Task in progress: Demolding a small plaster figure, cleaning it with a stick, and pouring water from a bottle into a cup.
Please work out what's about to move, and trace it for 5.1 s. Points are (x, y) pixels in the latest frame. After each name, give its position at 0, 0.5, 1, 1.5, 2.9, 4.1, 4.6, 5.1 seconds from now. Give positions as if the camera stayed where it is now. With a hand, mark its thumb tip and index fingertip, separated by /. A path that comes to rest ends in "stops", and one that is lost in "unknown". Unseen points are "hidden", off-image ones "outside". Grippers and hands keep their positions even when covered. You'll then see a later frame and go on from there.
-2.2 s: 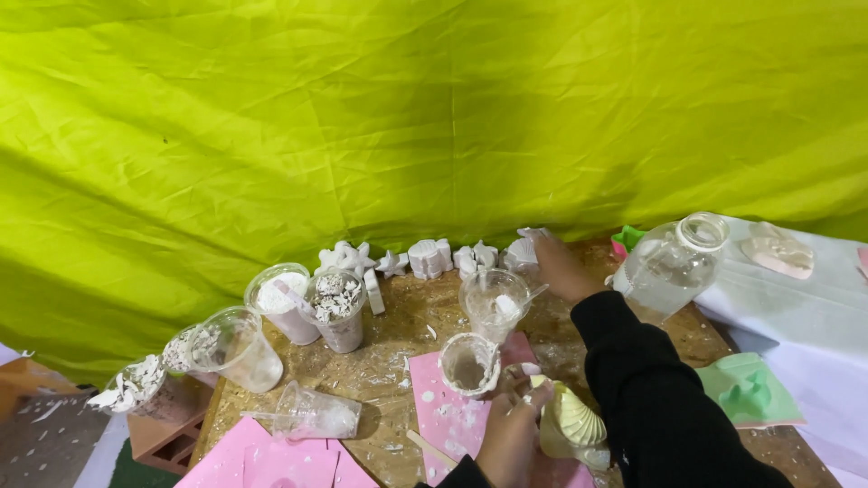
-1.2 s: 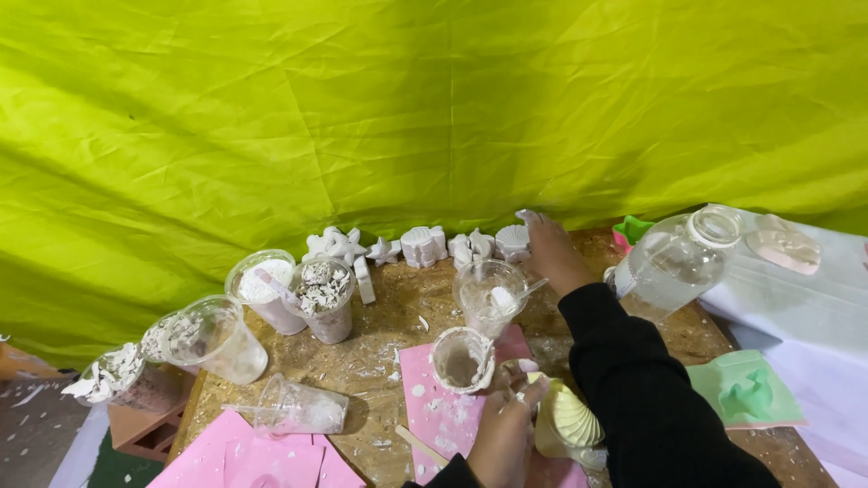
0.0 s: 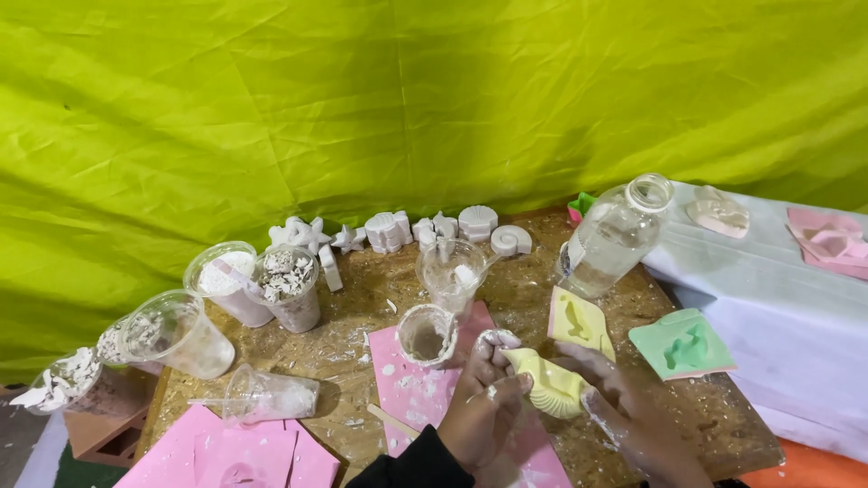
yellow scallop shell mold: (548, 384) (553, 371) (569, 375) (562, 385) (607, 371) stops
left hand: (530, 383)/(507, 350) (546, 377)/(499, 327) (562, 407)/(541, 360) (549, 383)/(527, 346) (511, 361)/(524, 363) (512, 359)/(517, 369) (518, 358)/(519, 372) (520, 364)/(525, 368)
right hand: (583, 388)/(558, 348) (568, 384)/(582, 361) (585, 373)/(655, 367) (560, 379)/(585, 361) outside outside outside outside

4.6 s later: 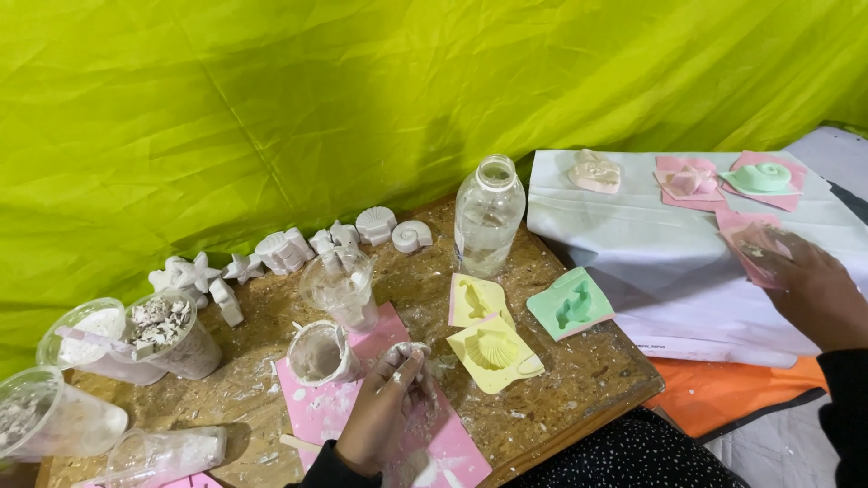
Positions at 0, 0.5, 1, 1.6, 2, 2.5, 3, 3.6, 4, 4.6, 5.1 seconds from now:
pink silicone mold: (762, 249) (802, 260) (537, 361) (483, 381) (494, 360) (456, 351) (455, 355) (456, 360) (453, 374) stops
pink paper square: (753, 245) (786, 223) (518, 304) (457, 335) (407, 365) outside outside stops
white bunny-shaped plaster figure: hidden hidden hidden hidden hidden (451, 357) (452, 360) (451, 365) (451, 379) stops
left hand: (418, 356)/(420, 369) (419, 361)/(425, 364) (432, 373)/(427, 352) (398, 368)/(374, 324) (344, 395)/(335, 419) outside outside (406, 361)/(410, 359) (408, 365)/(402, 362) (408, 362)/(403, 375) (406, 360)/(407, 367)
right hand: (765, 276)/(744, 239) (820, 247)/(808, 235) (529, 332)/(524, 306) (488, 373)/(484, 363) (492, 367)/(485, 336) (474, 361)/(469, 341) (479, 358)/(471, 351) (485, 360)/(476, 363) (487, 361)/(482, 358) (486, 359)/(483, 362) (486, 359)/(478, 354)

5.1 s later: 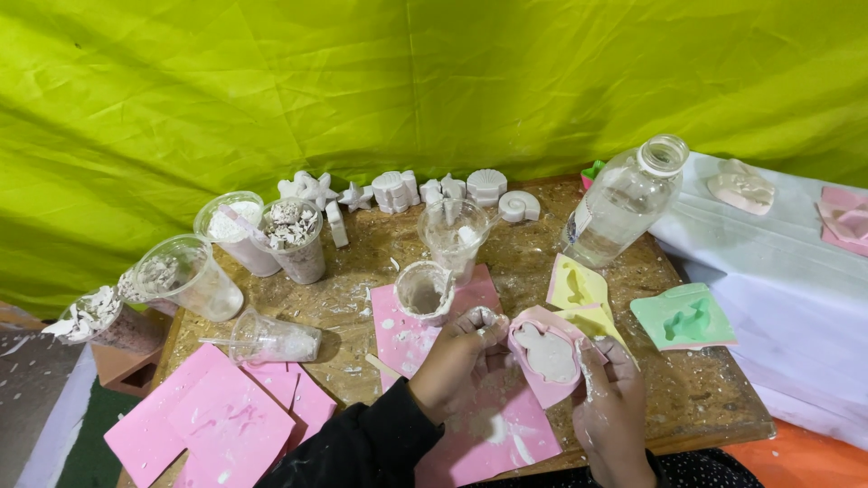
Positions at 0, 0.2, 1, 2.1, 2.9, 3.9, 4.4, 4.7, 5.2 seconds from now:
pink silicone mold: (548, 354) (547, 354) (543, 338) (539, 341) (535, 349) (540, 354) (537, 358) (540, 354) (525, 348)
white bunny-shaped plaster figure: (548, 354) (547, 353) (534, 337) (533, 346) (535, 352) (542, 344) (540, 339) (539, 333) (496, 345)
left hand: (505, 323)/(507, 330) (504, 324)/(503, 329) (495, 314)/(498, 323) (501, 315)/(493, 305) (497, 327)/(493, 327) (497, 327)/(497, 327) (498, 329)/(519, 333) (493, 318)/(529, 327) (479, 300)/(537, 327)
right hand: (583, 346)/(574, 339) (582, 346)/(574, 329) (577, 352)/(582, 351) (573, 352)/(572, 356) (586, 353)/(585, 346) (586, 344)/(565, 328) (583, 347)/(572, 328) (584, 338)/(568, 321) (515, 391)/(536, 386)

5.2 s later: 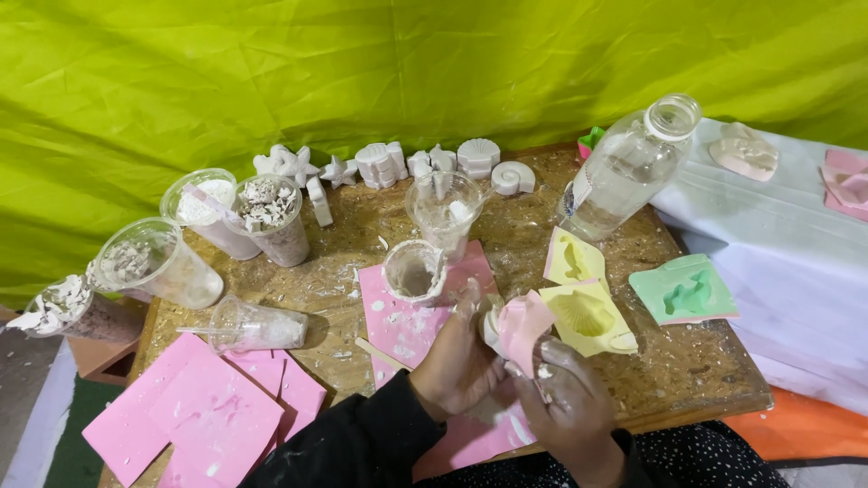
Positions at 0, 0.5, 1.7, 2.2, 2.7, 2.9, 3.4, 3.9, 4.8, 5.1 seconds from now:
pink silicone mold: (523, 329) (515, 333) (587, 302) stops
white bunny-shaped plaster figure: (494, 327) (487, 332) (511, 329) (522, 323) (532, 317) (541, 317) (524, 317) (506, 318) stops
wooden craft stick: (381, 354) (381, 354) (381, 354) (381, 354) hidden hidden hidden (552, 312) (512, 331) (510, 333)
left hand: (475, 280)/(536, 307) (475, 277)/(526, 304) (491, 295)/(523, 317) (498, 297)/(506, 315) (487, 294)/(497, 308) (446, 298)/(454, 308) (503, 298)/(514, 308) (483, 293)/(517, 291) (483, 290)/(512, 273) (489, 293)/(511, 276)
right hand: (514, 374)/(536, 368) (525, 385)/(540, 360) (574, 341)/(616, 301) (404, 332)/(404, 318) (404, 339)/(394, 363) (403, 339)/(387, 355) (343, 369)/(338, 362) (561, 333)/(565, 323) (531, 359)/(534, 344) (530, 356)/(533, 346)

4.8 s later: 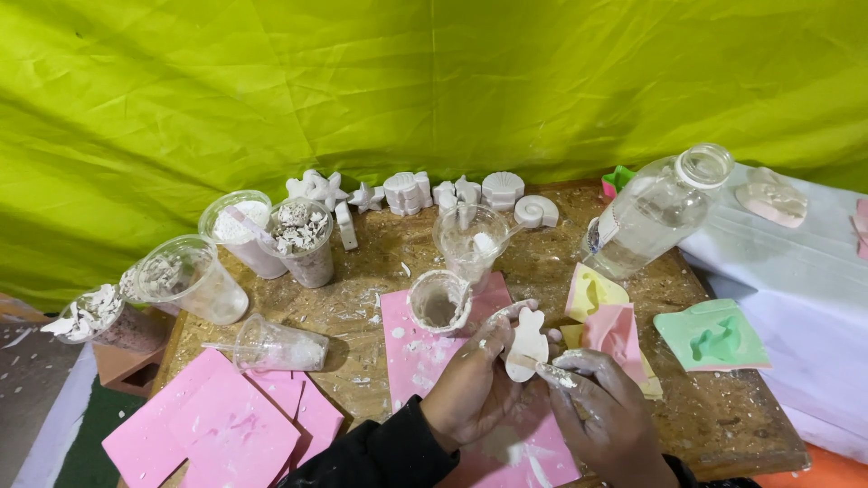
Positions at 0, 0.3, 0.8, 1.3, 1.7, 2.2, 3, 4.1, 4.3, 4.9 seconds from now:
white bunny-shaped plaster figure: (526, 346) (525, 346) (530, 354) (530, 361) (529, 359) (529, 362) (527, 367) (522, 378) stops
wooden craft stick: (533, 363) (531, 365) (545, 359) (544, 355) (543, 353) (550, 345) (547, 349) (544, 365) stops
left hand: (505, 320)/(533, 304) (511, 324)/(533, 307) (518, 326)/(549, 316) (523, 333)/(553, 322) (521, 329)/(552, 317) (525, 334)/(553, 322) (526, 342)/(552, 335) (525, 338)/(552, 338) (522, 336)/(550, 339) (532, 345)/(561, 344)
right hand: (552, 393)/(555, 377) (550, 390)/(554, 379) (564, 382)/(568, 374) (572, 382)/(573, 368) (570, 380)/(572, 368) (575, 375)/(582, 366) (571, 376)/(577, 365) (569, 383)/(575, 362) (564, 383)/(576, 369) (562, 389)/(594, 334)

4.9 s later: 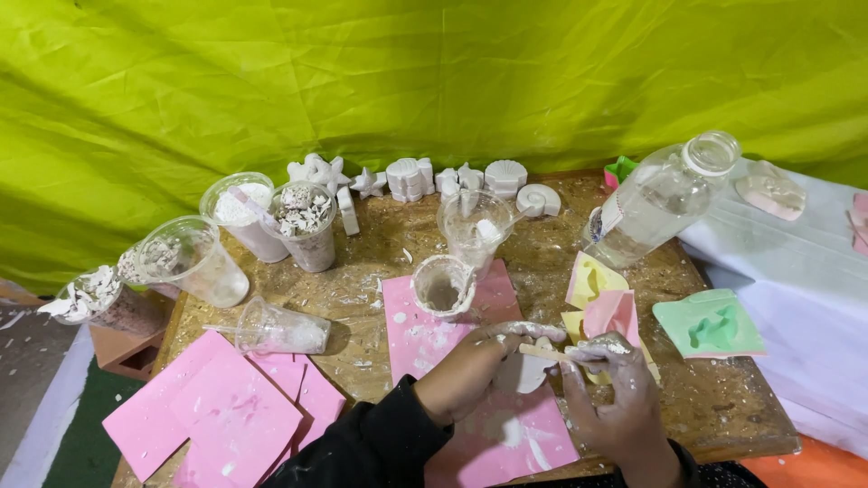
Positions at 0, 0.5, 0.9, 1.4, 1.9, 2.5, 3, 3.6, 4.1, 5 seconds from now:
wooden craft stick: (544, 352) (545, 346) (546, 341) (542, 340) (538, 337) (549, 340) (547, 338) (541, 336) (541, 337) (547, 333)
left hand: (537, 331)/(565, 330) (522, 320)/(558, 324) (509, 302)/(564, 317) (518, 314)/(557, 314) (516, 315)/(555, 316) (524, 317)/(519, 301) (525, 322)/(510, 298) (520, 314)/(509, 297) (522, 322)/(508, 298) (523, 316)/(516, 297)
right hand: (564, 375)/(598, 322) (566, 373)/(581, 348) (567, 370)/(574, 362) (568, 370)/(576, 363) (567, 372)/(572, 363) (576, 367)/(577, 366) (571, 364)/(584, 357) (567, 365)/(575, 358) (566, 369)/(577, 361) (575, 361)/(584, 354)

